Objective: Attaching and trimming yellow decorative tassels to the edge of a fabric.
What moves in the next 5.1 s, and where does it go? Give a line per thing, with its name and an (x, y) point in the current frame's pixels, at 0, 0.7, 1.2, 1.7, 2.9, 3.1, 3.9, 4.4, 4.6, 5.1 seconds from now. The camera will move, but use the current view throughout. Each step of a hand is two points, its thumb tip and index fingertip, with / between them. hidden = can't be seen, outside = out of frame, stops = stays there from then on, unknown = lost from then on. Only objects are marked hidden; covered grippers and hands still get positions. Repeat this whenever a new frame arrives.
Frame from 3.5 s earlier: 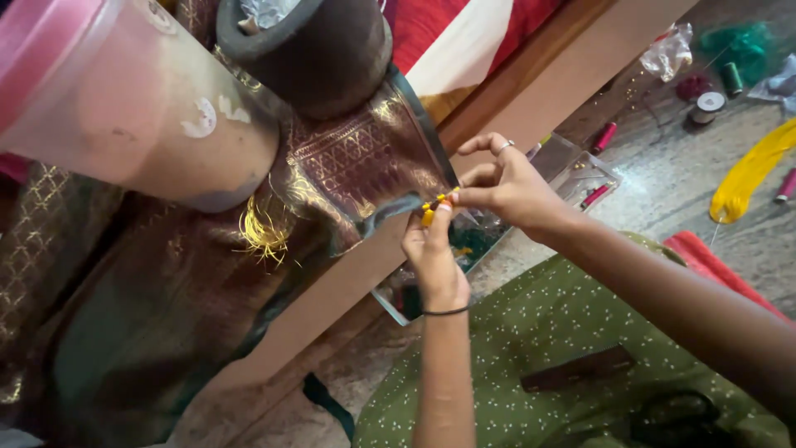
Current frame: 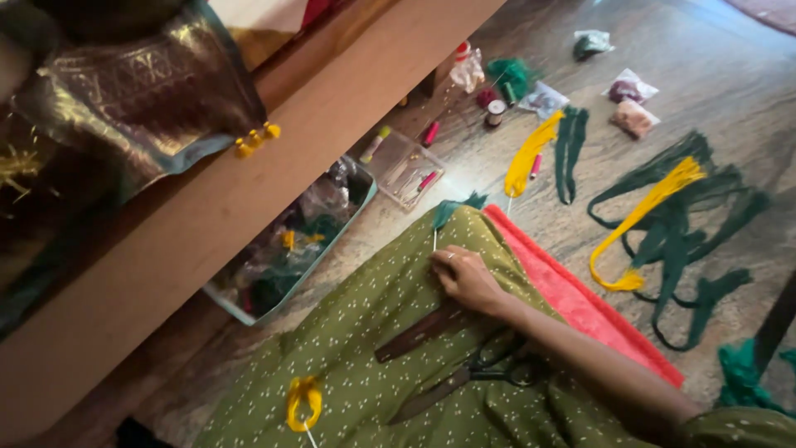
green thread bundle with needle: (456, 208) (435, 213) (409, 216) (416, 200) (459, 249) (450, 258) (447, 253) (442, 260) (439, 266) (403, 274)
brown comb: (420, 332) (420, 332) (420, 332) (404, 337) (497, 231) (497, 185) (489, 184) (483, 184) (475, 214) (332, 355)
right hand: (437, 270)/(432, 259) (425, 267)/(417, 258) (427, 180)/(421, 173) (425, 319)/(423, 303) (504, 247)/(504, 243) (512, 206)/(515, 204) (473, 293)/(460, 279) (501, 228)/(504, 218) (502, 235)/(497, 220) (390, 265)/(383, 253)

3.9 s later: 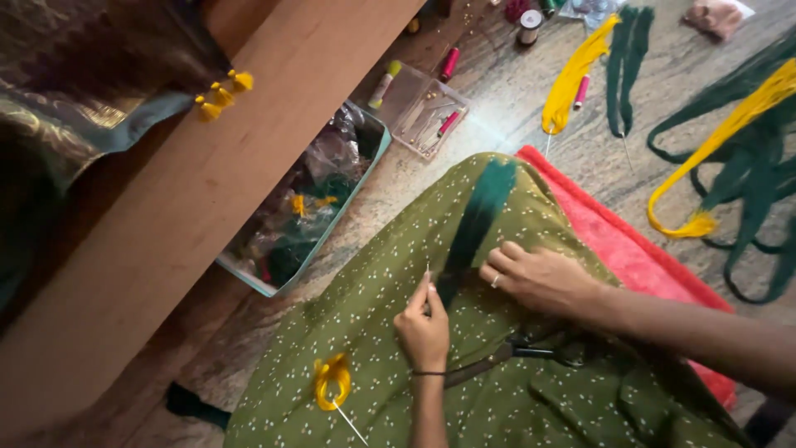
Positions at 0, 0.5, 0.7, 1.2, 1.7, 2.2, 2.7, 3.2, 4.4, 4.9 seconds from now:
green thread bundle with needle: (478, 221) (473, 229) (469, 237) (424, 272) (251, 227) (226, 224) (240, 229) (223, 233) (232, 230) (229, 229)
brown comb: (535, 145) (529, 149) (519, 192) outside outside outside hidden hidden hidden hidden
maroon and gold saree fabric: (75, 93) (75, 93) (75, 93) (75, 93) (59, 159) (60, 165) (67, 165) (74, 159) (67, 167) (64, 168)
left hand: (430, 287)/(426, 271) (429, 293)/(426, 281) (424, 299)/(422, 287) (383, 267)/(386, 259) (143, 149)/(150, 156) (131, 169)/(145, 172) (130, 174)/(142, 198) (136, 171)/(145, 198) (129, 168)/(152, 182) (125, 169)/(146, 217)
right hand: (511, 270)/(495, 253) (547, 189)/(550, 175) (547, 197)/(541, 178) (408, 258)/(399, 241) (260, 180)/(253, 178) (185, 177)/(179, 173) (193, 182)/(186, 178) (172, 174)/(157, 167) (182, 183)/(177, 181) (180, 186)/(180, 186)

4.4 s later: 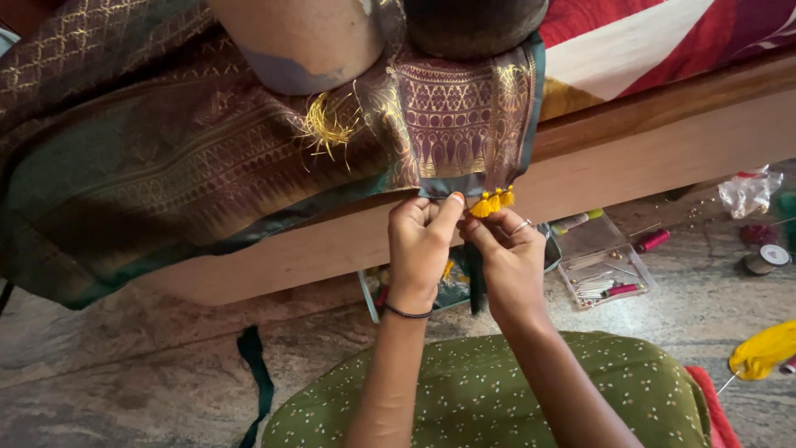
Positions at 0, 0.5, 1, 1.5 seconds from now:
green thread bundle with needle: (474, 270) (473, 268) (470, 264) (490, 256)
left hand: (455, 195)/(461, 212) (455, 196)/(444, 230) (458, 199)/(456, 214) (465, 201)/(475, 196)
right hand: (470, 221)/(466, 216) (467, 222)/(465, 220) (496, 215)/(508, 193) (502, 198)/(500, 190)

